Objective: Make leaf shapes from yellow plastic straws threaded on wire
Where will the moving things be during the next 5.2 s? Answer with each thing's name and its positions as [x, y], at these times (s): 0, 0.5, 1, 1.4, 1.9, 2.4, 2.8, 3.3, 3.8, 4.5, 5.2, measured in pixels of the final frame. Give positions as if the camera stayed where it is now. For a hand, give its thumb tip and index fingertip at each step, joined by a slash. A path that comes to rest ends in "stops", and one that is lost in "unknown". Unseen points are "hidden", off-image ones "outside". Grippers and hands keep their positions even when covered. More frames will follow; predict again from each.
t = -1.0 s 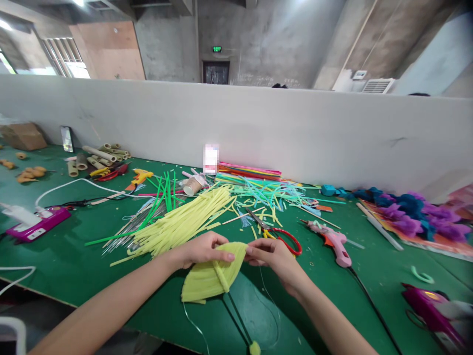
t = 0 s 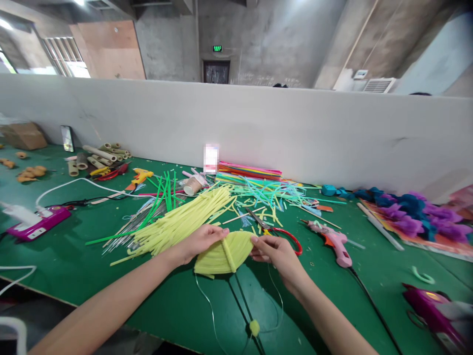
yellow leaf on wire stem: [225, 252] [248, 226] [248, 226] [244, 227] [239, 232] [238, 232] [238, 233] [238, 232] [239, 231] [237, 223] [235, 227]
left hand: [228, 232]/[230, 240] [225, 226]/[224, 235] [224, 225]/[223, 230] [221, 221]/[221, 222] [224, 226]/[223, 221] [225, 226]/[224, 224] [226, 232]/[228, 227] [229, 246]/[234, 225] [229, 243]/[234, 222] [212, 211]/[219, 212] [212, 211]/[224, 216]
right hand: [253, 236]/[250, 245] [275, 223]/[272, 225] [268, 225]/[264, 231] [263, 227]/[258, 232] [257, 231]/[250, 234] [258, 232]/[253, 233] [258, 232]/[252, 232] [257, 232]/[251, 232] [257, 232]/[252, 231] [264, 227]/[255, 235] [264, 227]/[252, 238]

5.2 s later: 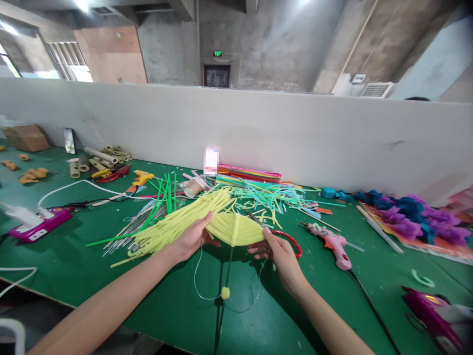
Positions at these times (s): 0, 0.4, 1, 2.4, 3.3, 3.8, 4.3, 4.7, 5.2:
yellow leaf on wire stem: [235, 229] [236, 231] [238, 237] [234, 239] [277, 200] [281, 198] [226, 239] [214, 240] [209, 275]
left hand: [212, 213]/[224, 218] [214, 214]/[225, 219] [219, 221]/[228, 229] [223, 226]/[223, 229] [211, 212]/[221, 224] [207, 208]/[215, 216] [208, 213]/[227, 224] [206, 206]/[229, 216] [212, 214]/[229, 212]
right hand: [263, 229]/[252, 240] [263, 230]/[250, 237] [262, 230]/[249, 237] [253, 233]/[246, 234] [290, 219]/[285, 214] [295, 222]/[287, 209] [255, 262]/[247, 249] [241, 267]/[231, 249] [244, 248]/[244, 231]

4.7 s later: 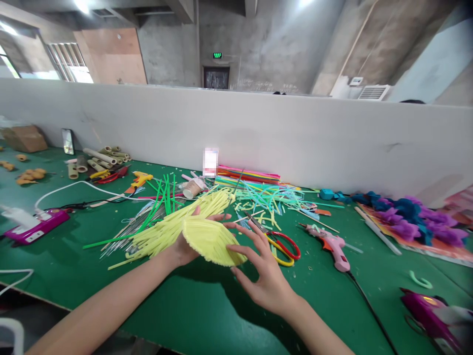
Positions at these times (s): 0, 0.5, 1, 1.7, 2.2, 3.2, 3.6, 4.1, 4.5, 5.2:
yellow leaf on wire stem: [213, 242] [207, 276] [200, 277] [224, 231] [220, 231] [221, 239] [218, 230] [210, 221] [208, 218] [212, 221]
left hand: [204, 208]/[228, 217] [211, 215]/[227, 213] [212, 215]/[227, 214] [227, 258]/[237, 239] [223, 229]/[231, 221] [229, 238]/[236, 227] [222, 227]/[229, 219] [213, 217]/[220, 210] [211, 214]/[219, 207] [215, 219]/[219, 209]
right hand: [239, 269]/[229, 251] [243, 250]/[242, 232] [229, 268]/[224, 260] [246, 244]/[244, 234] [249, 240]/[255, 223] [245, 245]/[243, 241] [247, 246]/[244, 244] [248, 247]/[245, 246] [248, 247]/[246, 248] [251, 242]/[252, 241]

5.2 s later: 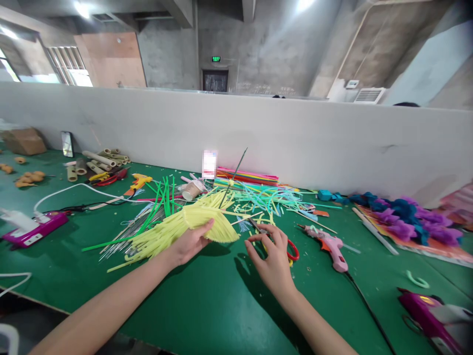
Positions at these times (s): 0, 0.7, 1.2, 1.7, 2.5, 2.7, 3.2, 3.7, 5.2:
pink hot glue gun: [330, 243] [330, 243] [329, 242] [322, 226] [277, 225] [277, 224] [272, 227] stops
right hand: [249, 243]/[251, 242] [322, 221]/[322, 227] [319, 251]/[334, 258] [322, 235]/[328, 236] [270, 235]/[279, 236] [268, 235]/[277, 238] [265, 238]/[275, 245] stops

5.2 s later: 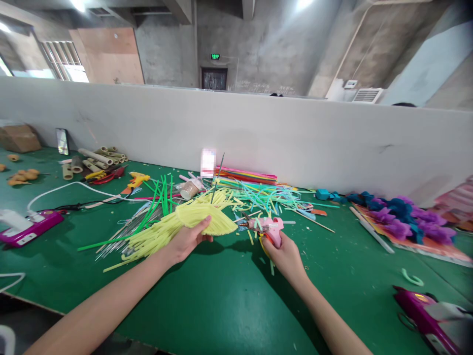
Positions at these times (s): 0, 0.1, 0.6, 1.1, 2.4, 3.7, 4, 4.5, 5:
yellow leaf on wire stem: [206, 219] [206, 219] [206, 219] [206, 219] [207, 219] [213, 229] [216, 238] [211, 229] [209, 225]
pink hot glue gun: [270, 227] [270, 227] [270, 227] [270, 227] [271, 226] [319, 236] stops
left hand: [211, 218]/[215, 213] [211, 218]/[215, 214] [210, 218]/[215, 214] [210, 218]/[215, 213] [210, 218]/[215, 213] [216, 226]/[221, 222] [222, 236]/[226, 229] [215, 224]/[219, 219] [212, 222]/[214, 214]
right hand: [263, 237]/[272, 245] [264, 238]/[272, 245] [264, 238]/[272, 245] [264, 238]/[272, 245] [264, 237]/[271, 244] [312, 225]/[319, 223] [254, 243]/[253, 228] [261, 238]/[258, 237] [250, 251]/[244, 249]

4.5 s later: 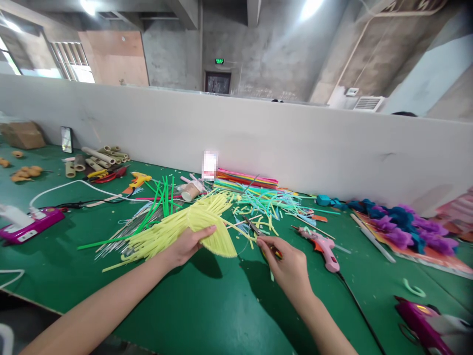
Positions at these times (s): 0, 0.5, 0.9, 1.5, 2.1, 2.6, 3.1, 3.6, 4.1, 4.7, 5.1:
yellow leaf on wire stem: [212, 232] [210, 228] [212, 229] [214, 232] [219, 241] [219, 244] [214, 231] stops
left hand: [216, 227]/[220, 222] [213, 224]/[215, 217] [214, 225]/[216, 220] [216, 228]/[219, 221] [224, 239]/[228, 235] [227, 242]/[232, 240] [217, 227]/[225, 225] [216, 224]/[226, 223] [217, 225]/[224, 221] stops
right hand: [262, 243]/[259, 242] [251, 256]/[245, 253] [248, 261]/[242, 258] [248, 264]/[243, 262] [243, 260]/[240, 262] [239, 260]/[236, 267] [256, 246]/[259, 243] [241, 249]/[239, 252] stops

